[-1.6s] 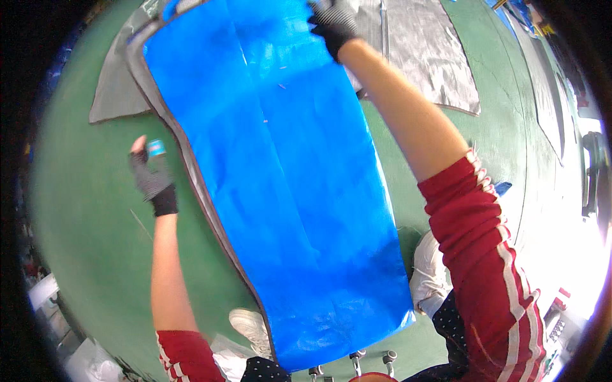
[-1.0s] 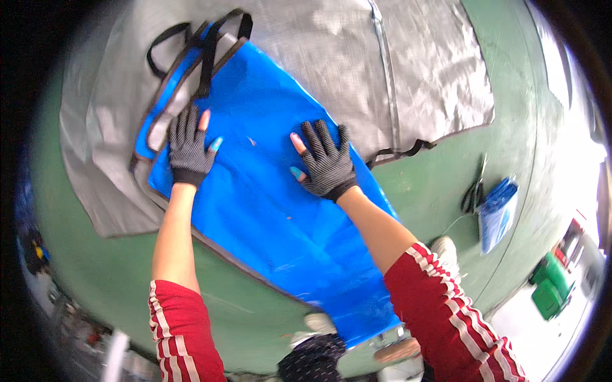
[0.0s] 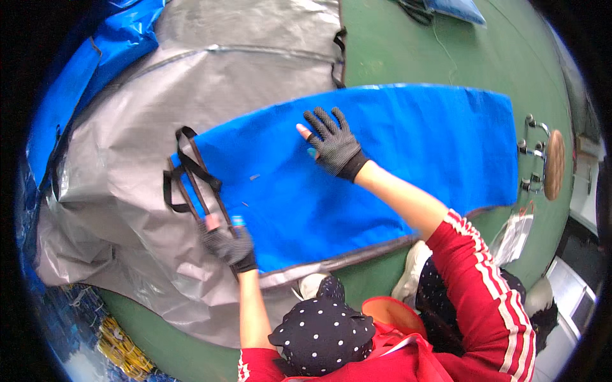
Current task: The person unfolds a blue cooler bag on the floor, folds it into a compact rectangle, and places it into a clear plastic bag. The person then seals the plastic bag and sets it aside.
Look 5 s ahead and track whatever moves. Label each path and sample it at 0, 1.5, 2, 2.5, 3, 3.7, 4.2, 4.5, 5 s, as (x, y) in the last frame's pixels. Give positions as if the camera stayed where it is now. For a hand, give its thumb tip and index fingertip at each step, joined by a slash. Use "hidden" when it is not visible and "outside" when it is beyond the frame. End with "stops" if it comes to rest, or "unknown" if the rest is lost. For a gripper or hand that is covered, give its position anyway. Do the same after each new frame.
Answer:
blue tarp cooler bag with silver lining and black straps: (349, 177) (410, 156) (412, 153) (412, 149) (431, 155) (418, 145) (431, 154) (427, 147) (423, 145)
left hand: (235, 216)/(209, 214) (333, 204)/(326, 179) (345, 232)/(347, 198) (339, 272)/(332, 247) (430, 139)/(429, 109) (439, 173)/(444, 159) (454, 124)/(466, 102) (465, 93)/(452, 68) (454, 82)/(448, 72)
right hand: (313, 150)/(299, 125) (349, 112)/(355, 113) (328, 141)/(325, 106) (330, 149)/(322, 111) (490, 147)/(509, 144) (448, 168)/(450, 144) (468, 153)/(476, 130) (448, 145)/(464, 121) (442, 143)/(453, 120)

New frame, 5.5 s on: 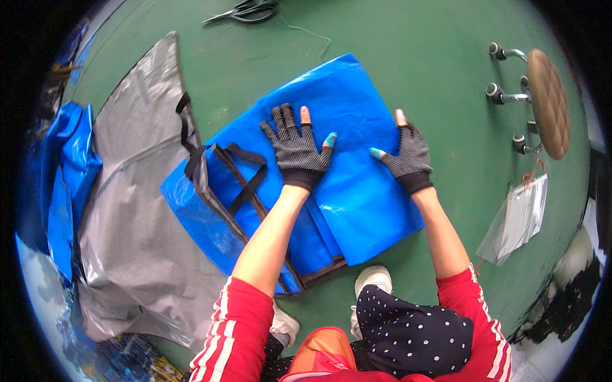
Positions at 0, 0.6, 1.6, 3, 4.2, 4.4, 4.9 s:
blue tarp cooler bag with silver lining and black straps: (296, 172) (260, 211) (291, 184) (247, 213) (273, 196) (272, 189) (317, 174)
left hand: (332, 137)/(301, 107) (318, 190)/(296, 162) (328, 158)/(288, 150) (188, 279)/(181, 271) (252, 245)/(229, 226) (225, 245)/(213, 231) (314, 221)/(267, 188)
right hand: (374, 148)/(400, 110) (290, 245)/(297, 162) (388, 146)/(392, 115) (207, 246)/(190, 232) (217, 194)/(212, 160) (234, 201)/(213, 168) (253, 194)/(256, 169)

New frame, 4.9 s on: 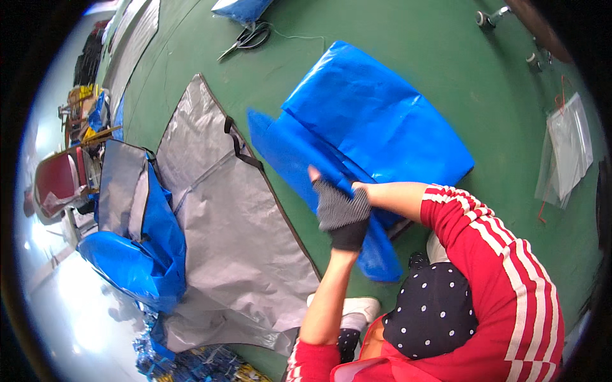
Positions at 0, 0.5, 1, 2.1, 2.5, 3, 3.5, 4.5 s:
blue tarp cooler bag with silver lining and black straps: (354, 148) (366, 146) (363, 151) (400, 124) (397, 120) (403, 127) (396, 149) (399, 131)
left hand: (358, 188)/(310, 168) (357, 160)/(320, 137) (322, 184)/(285, 163) (367, 142)/(363, 118) (333, 144)/(311, 120) (338, 111)/(315, 87) (333, 134)/(304, 111) (435, 100)/(409, 68)
right hand: (306, 182)/(304, 160) (341, 181)/(327, 163) (324, 160)/(321, 135) (395, 171)/(409, 129) (399, 168)/(391, 138) (391, 168)/(386, 140) (374, 213)/(365, 189) (453, 92)/(437, 67)

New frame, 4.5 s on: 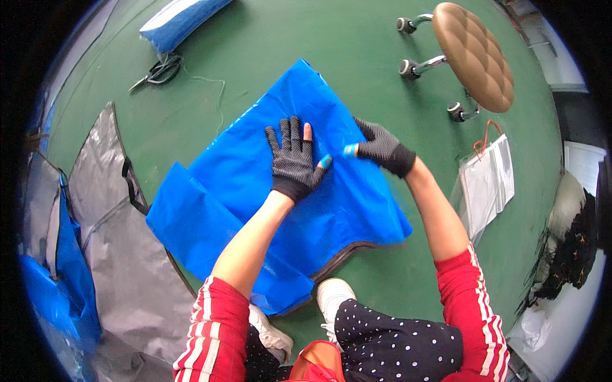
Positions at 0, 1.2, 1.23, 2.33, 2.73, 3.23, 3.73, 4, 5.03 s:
blue tarp cooler bag with silver lining and black straps: (282, 191) (221, 237) (221, 241) (215, 247) (212, 245) (216, 241) (230, 243) (261, 214) (193, 229)
left hand: (328, 156)/(306, 121) (247, 232)/(242, 205) (243, 228)/(241, 205) (189, 231)/(172, 208) (183, 216)/(163, 198) (177, 196)/(171, 193) (152, 216)/(143, 207) (180, 203)/(162, 184) (184, 347)/(165, 341)
right hand: (344, 153)/(335, 123) (267, 254)/(253, 201) (255, 269)/(236, 220) (227, 297)/(210, 274) (225, 294)/(210, 273) (229, 292)/(217, 265) (284, 228)/(276, 192) (338, 200)/(363, 156) (104, 137)/(83, 96)

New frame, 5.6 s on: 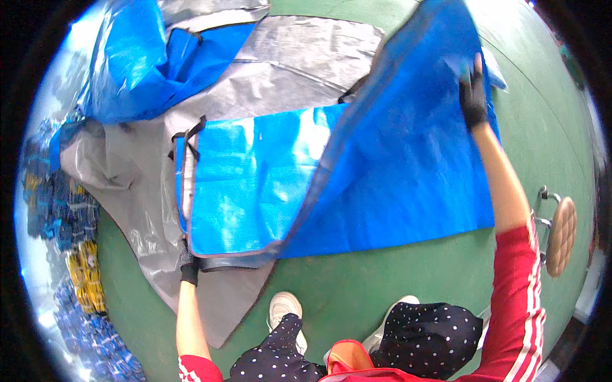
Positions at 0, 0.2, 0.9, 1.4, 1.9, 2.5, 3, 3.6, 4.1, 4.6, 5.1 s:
blue tarp cooler bag with silver lining and black straps: (349, 172) (337, 179) (323, 124) (341, 133) (336, 131) (330, 133) (430, 241) (420, 351) (405, 322) (401, 321) (393, 364)
left hand: (186, 242)/(186, 235) (229, 254)/(208, 236) (168, 155)/(161, 149) (218, 232)/(204, 232) (196, 241)/(214, 229) (211, 205)/(212, 201) (146, 168)/(146, 162) (171, 111)/(168, 101) (247, 243)/(255, 232) (273, 250)/(292, 248) (238, 256)/(256, 251)
right hand: (463, 81)/(471, 64) (444, 154)/(459, 140) (449, 19)/(439, 0) (376, 242)/(365, 208) (362, 237)/(361, 223) (415, 134)/(419, 136) unknown

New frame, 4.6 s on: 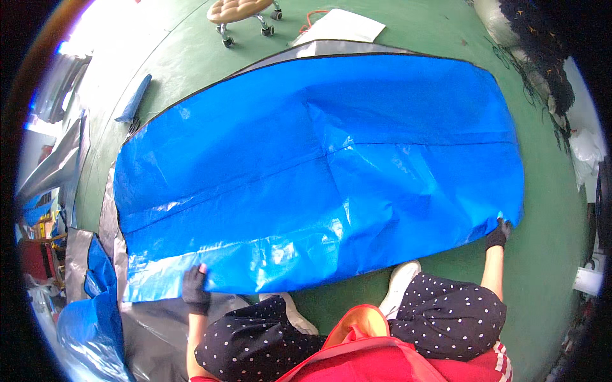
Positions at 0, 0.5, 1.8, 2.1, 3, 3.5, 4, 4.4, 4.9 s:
blue tarp cooler bag with silver lining and black straps: (325, 167) (321, 183) (264, 177) (288, 167) (229, 367) (274, 370) (274, 298) (275, 327) outside
left hand: (201, 282)/(201, 266) (160, 304)/(158, 289) (254, 243)/(242, 199) outside outside outside outside outside outside
right hand: (502, 214)/(500, 213) (539, 209)/(538, 197) (349, 145)/(343, 139) (480, 333)/(468, 319) outside outside (459, 321)/(439, 299) (406, 170)/(397, 142) (354, 189)/(347, 159)

